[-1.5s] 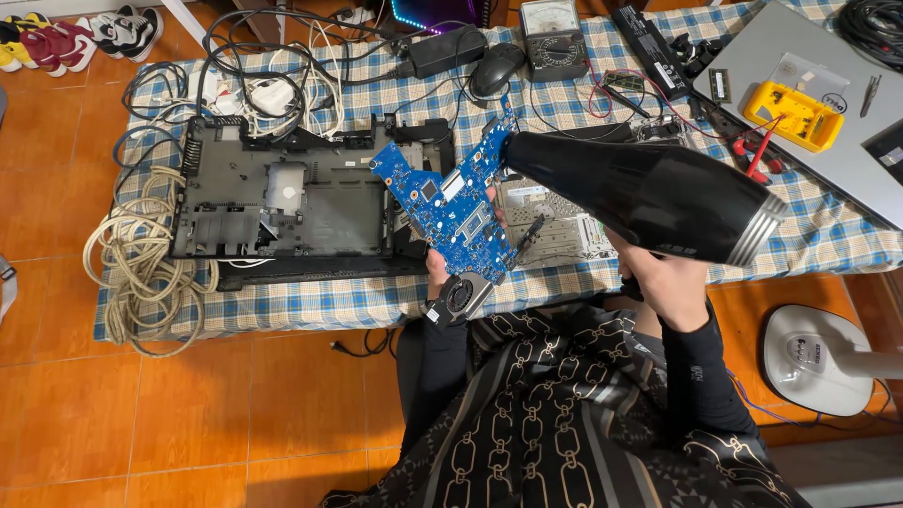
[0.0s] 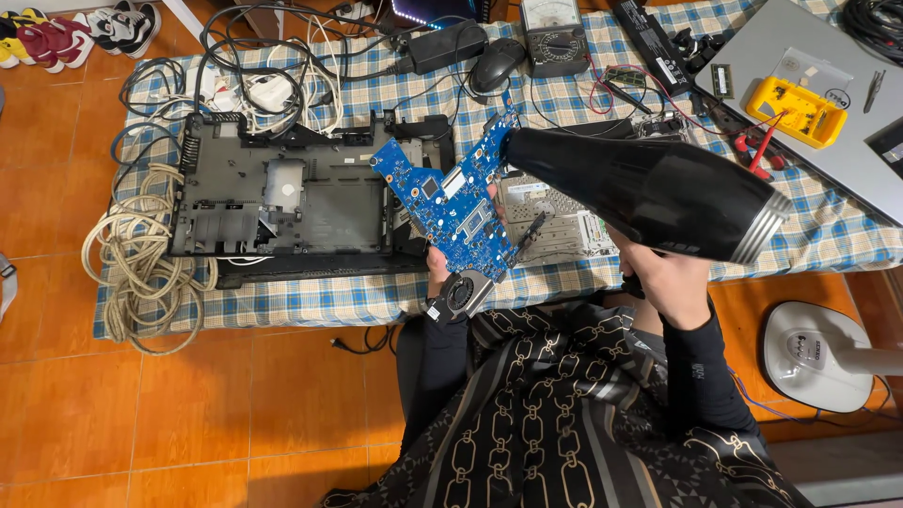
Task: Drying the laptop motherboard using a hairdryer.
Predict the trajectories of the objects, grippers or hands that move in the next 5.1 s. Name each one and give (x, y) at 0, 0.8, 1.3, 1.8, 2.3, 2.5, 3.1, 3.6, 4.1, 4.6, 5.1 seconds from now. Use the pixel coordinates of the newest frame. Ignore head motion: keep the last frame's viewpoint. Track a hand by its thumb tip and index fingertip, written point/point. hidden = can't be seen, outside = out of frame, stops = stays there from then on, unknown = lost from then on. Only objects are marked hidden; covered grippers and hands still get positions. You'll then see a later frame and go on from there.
black hairdryer: (652, 190) (655, 188) (655, 187) (660, 187) (654, 192) (653, 192) (651, 193) (647, 196) (636, 215) (621, 247) (610, 271)
left hand: (435, 250)/(469, 182) (435, 249)/(467, 183) (434, 249)/(466, 184) (432, 248)/(464, 183) (433, 249)/(463, 183) (433, 249)/(463, 183) (433, 248)/(463, 183) (433, 249)/(464, 184) (446, 252)/(458, 224) (452, 251)/(458, 206) (455, 249)/(460, 212)
right hand: (617, 236)/(616, 228) (617, 233)/(616, 227) (617, 229)/(619, 225) (623, 233)/(621, 224) (618, 235)/(617, 227) (616, 234)/(616, 226) (616, 236)/(615, 228) (619, 243)/(612, 232) (608, 259)/(590, 238) (595, 287)/(588, 279) (595, 309)/(588, 294)

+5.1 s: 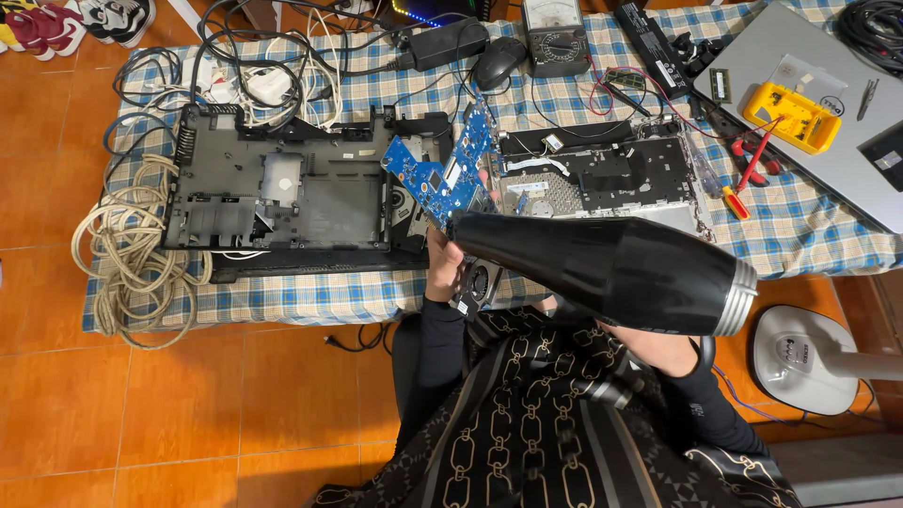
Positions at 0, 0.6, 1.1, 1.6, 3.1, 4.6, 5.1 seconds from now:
blue laptop motherboard with fan: (451, 195) (437, 199) (427, 201) (424, 200) (423, 198) (405, 198) (406, 200)
black hairdryer: (611, 270) (622, 264) (620, 263) (622, 253) (614, 252) (612, 269) (601, 271)
left hand: (455, 247)/(459, 210) (451, 250)/(459, 200) (444, 249)/(438, 173) (433, 253)/(434, 175) (433, 250)/(430, 176) (420, 252)/(420, 174) (422, 250)/(417, 175)
right hand: (595, 307)/(589, 293) (603, 301)/(588, 283) (612, 298)/(591, 279) (604, 289)/(587, 272) (598, 290)/(588, 270) (605, 311)/(616, 272) (608, 314)/(610, 284)

